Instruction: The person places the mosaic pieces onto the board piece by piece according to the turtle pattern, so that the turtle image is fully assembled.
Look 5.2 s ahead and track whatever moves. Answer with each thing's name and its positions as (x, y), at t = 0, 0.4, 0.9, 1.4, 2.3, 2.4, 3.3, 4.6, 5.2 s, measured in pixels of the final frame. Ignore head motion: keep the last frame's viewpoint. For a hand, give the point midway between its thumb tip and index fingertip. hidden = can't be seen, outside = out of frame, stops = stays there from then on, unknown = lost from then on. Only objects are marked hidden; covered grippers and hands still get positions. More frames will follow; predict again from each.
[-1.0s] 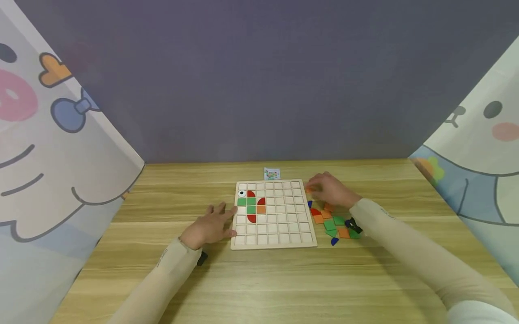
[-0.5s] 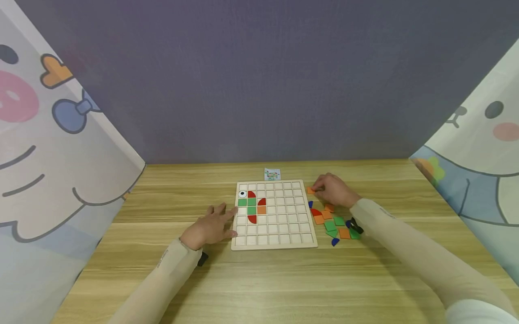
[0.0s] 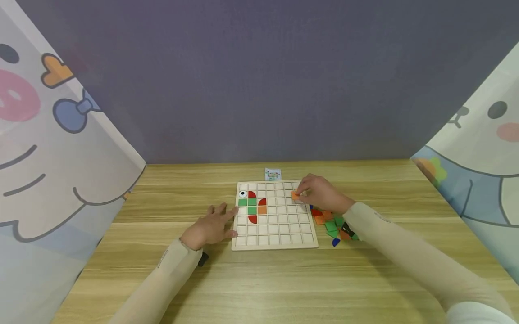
orange square tile: (295, 195) (269, 218) (261, 218) stops
blue semicircle tile: (311, 205) (311, 205) (311, 205) (311, 205) (311, 205) (311, 206) (269, 223) (262, 231) (262, 231)
right hand: (298, 201) (270, 224) (262, 228) (285, 215) (317, 210) (315, 209) (271, 230) (297, 213) (332, 214)

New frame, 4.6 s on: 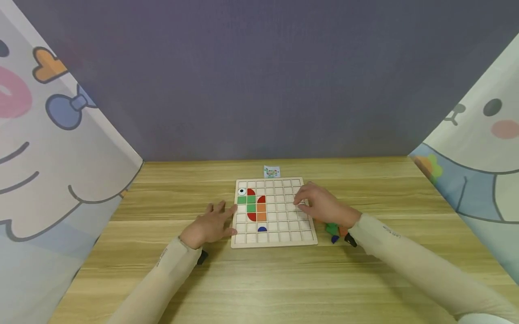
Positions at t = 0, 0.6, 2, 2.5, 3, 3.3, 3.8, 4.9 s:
green square tile: (340, 217) (340, 217) (303, 203) (275, 198) (270, 199) stops
orange square tile: (329, 205) (329, 205) (329, 205) (329, 205) (329, 205) (329, 205) (329, 205) (310, 198)
right hand: (297, 211) (332, 211) (305, 208) (276, 204) (272, 203) (293, 194) (331, 207) (312, 203)

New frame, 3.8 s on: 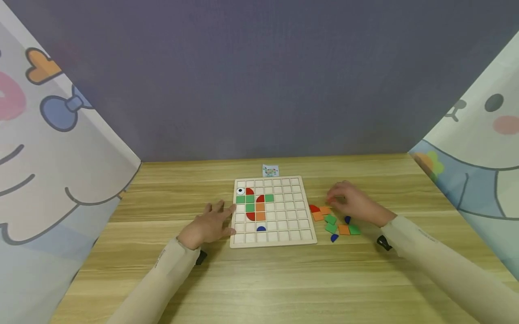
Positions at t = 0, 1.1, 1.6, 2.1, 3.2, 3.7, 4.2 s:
orange square tile: (329, 202) (309, 197) (282, 201) (270, 205) stops
right hand: (330, 206) (311, 202) (283, 207) (270, 212) (316, 215) (334, 228) (334, 227)

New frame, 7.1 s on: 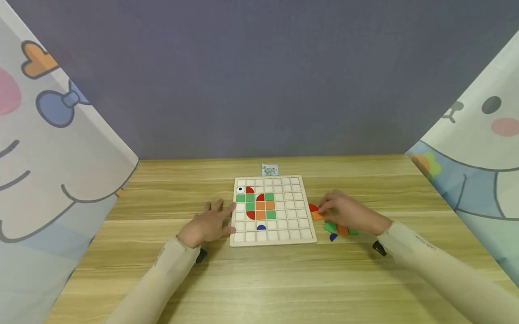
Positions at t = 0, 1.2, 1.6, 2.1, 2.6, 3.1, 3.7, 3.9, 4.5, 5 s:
orange square tile: (324, 210) (283, 197) stops
green square tile: (330, 227) (330, 227) (330, 227) (330, 227) (330, 227) (330, 227) (326, 222) (317, 213) (280, 204) (280, 205)
right hand: (323, 219) (283, 201) (279, 201) (282, 200) (319, 212) (337, 237) (328, 229) (318, 222) (281, 211) (283, 212)

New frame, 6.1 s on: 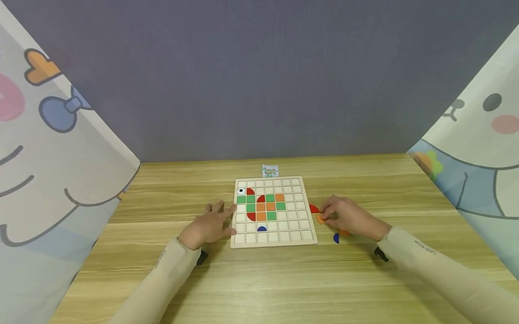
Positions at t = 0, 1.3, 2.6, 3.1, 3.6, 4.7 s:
orange square tile: (321, 218) (282, 214) stops
red quarter-circle tile: (314, 209) hidden (314, 209) (314, 203) (292, 195) (288, 197)
right hand: (325, 227) (282, 223) (318, 217) (314, 212) (291, 202) (328, 214)

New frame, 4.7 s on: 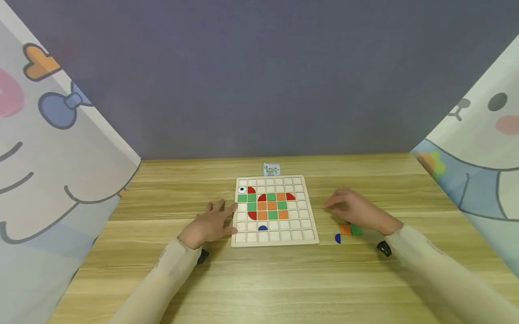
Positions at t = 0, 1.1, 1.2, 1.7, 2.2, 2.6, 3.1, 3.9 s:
orange square tile: (345, 229) (337, 223) (329, 217) (292, 203) stops
right hand: (330, 214) (338, 230) (329, 225) (292, 211) (294, 211) (299, 210) (344, 226) (361, 242)

